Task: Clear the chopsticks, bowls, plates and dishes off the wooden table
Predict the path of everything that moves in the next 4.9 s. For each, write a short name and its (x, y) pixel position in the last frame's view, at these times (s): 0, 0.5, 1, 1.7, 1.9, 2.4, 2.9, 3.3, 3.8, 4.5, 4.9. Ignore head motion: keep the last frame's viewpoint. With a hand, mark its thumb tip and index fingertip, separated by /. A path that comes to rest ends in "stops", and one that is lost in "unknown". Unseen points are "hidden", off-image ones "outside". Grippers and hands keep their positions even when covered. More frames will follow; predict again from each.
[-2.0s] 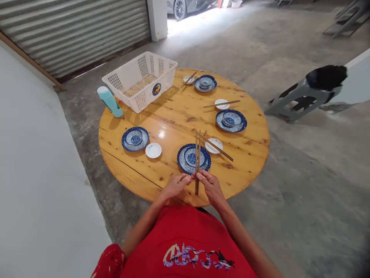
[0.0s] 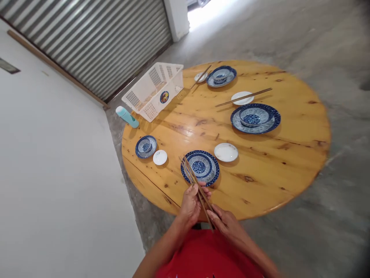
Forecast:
pair of wooden chopsticks: (197, 189) (196, 206) (221, 216) outside outside outside outside (310, 92) (325, 83) (302, 85) (310, 76)
pair of wooden chopsticks: (244, 97) (244, 97) (244, 97) (244, 97) (244, 97) (244, 97) (244, 97) (244, 97) (249, 98) (281, 76) (305, 76)
left hand: (200, 185)/(205, 185) (195, 211)/(204, 212) (233, 208)/(238, 208) outside outside outside outside (334, 70)/(334, 82) (319, 71)/(315, 86) (289, 78)/(293, 82) (300, 69)/(302, 73)
right hand: (208, 211)/(207, 214) (191, 235)/(196, 245) (220, 248)/(227, 257) outside outside outside unknown

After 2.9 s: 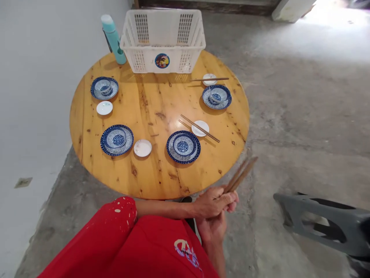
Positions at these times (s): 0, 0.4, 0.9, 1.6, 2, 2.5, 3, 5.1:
pair of wooden chopsticks: (232, 186) (203, 159) (209, 161) (212, 152) (219, 151) (212, 152) (210, 153) (297, 102)
pair of wooden chopsticks: (199, 128) (199, 128) (202, 131) (218, 136) (223, 150) (220, 157) hidden hidden
left hand: (238, 193)/(234, 204) (212, 158)/(212, 164) (214, 152)/(210, 158) (212, 141)/(213, 146) (218, 142)/(223, 146) (217, 145)/(221, 151) (214, 145)/(215, 153) (308, 92)/(302, 103)

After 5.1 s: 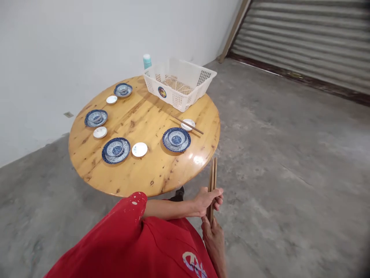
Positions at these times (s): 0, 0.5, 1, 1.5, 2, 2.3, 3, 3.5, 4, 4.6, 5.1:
pair of wooden chopsticks: (212, 191) (203, 156) (200, 149) (196, 141) (203, 130) (204, 128) (209, 123) (225, 121) (242, 111) (243, 105) (233, 101)
pair of wooden chopsticks: (188, 125) (188, 125) (190, 128) (190, 130) (203, 131) (203, 129) hidden hidden hidden hidden hidden
left hand: (224, 188)/(220, 197) (213, 146)/(210, 157) unknown

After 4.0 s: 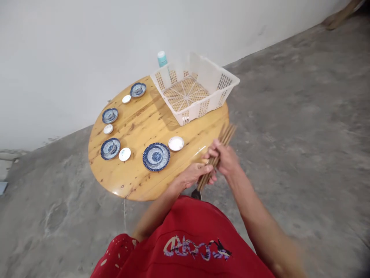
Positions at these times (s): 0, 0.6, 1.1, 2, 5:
pair of wooden chopsticks: (215, 158) (221, 151) (202, 145) (190, 75) hidden
left hand: (210, 164)/(213, 172) (183, 155)/(198, 154) (163, 150)/(178, 147) (149, 153)/(160, 145) (153, 178)/(157, 172)
right hand: (214, 137)/(215, 150) (210, 139)/(210, 152) (181, 140)/(184, 154) (180, 84)/(189, 89) unknown

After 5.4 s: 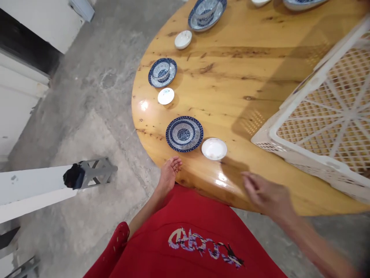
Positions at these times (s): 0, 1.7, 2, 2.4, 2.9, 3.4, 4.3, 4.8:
left hand: (173, 157)/(177, 158) (134, 150)/(137, 151) (131, 152)/(135, 153) (119, 144)/(124, 145) (93, 134)/(100, 136) (98, 108)/(105, 112) (111, 59)/(115, 66) (118, 17)/(121, 25)
right hand: (249, 179)/(246, 177) (165, 163)/(169, 168) (163, 159)/(165, 163) (143, 147)/(150, 150) (109, 132)/(115, 137) (113, 110)/(116, 115) (126, 62)/(130, 70) (126, 27)/(131, 39)

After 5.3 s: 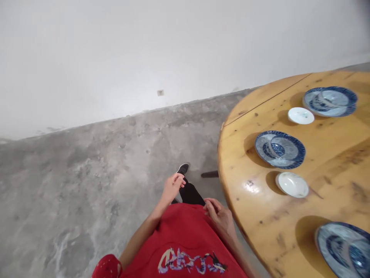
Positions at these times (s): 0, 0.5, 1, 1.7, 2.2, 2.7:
blue and white patterned bowl: (331, 99) (331, 99) (331, 99) (345, 93) (341, 96) (320, 132)
left hand: (183, 178)/(184, 180) (188, 125)/(186, 130) (243, 93)/(241, 99) (345, 74)/(331, 80) (341, 83)/(337, 87) (332, 106)/(325, 110)
right hand: (206, 201)/(203, 203) (209, 137)/(202, 142) (241, 116)/(229, 124) (255, 122)/(244, 129) (261, 130)/(249, 136) (313, 133)/(292, 140)

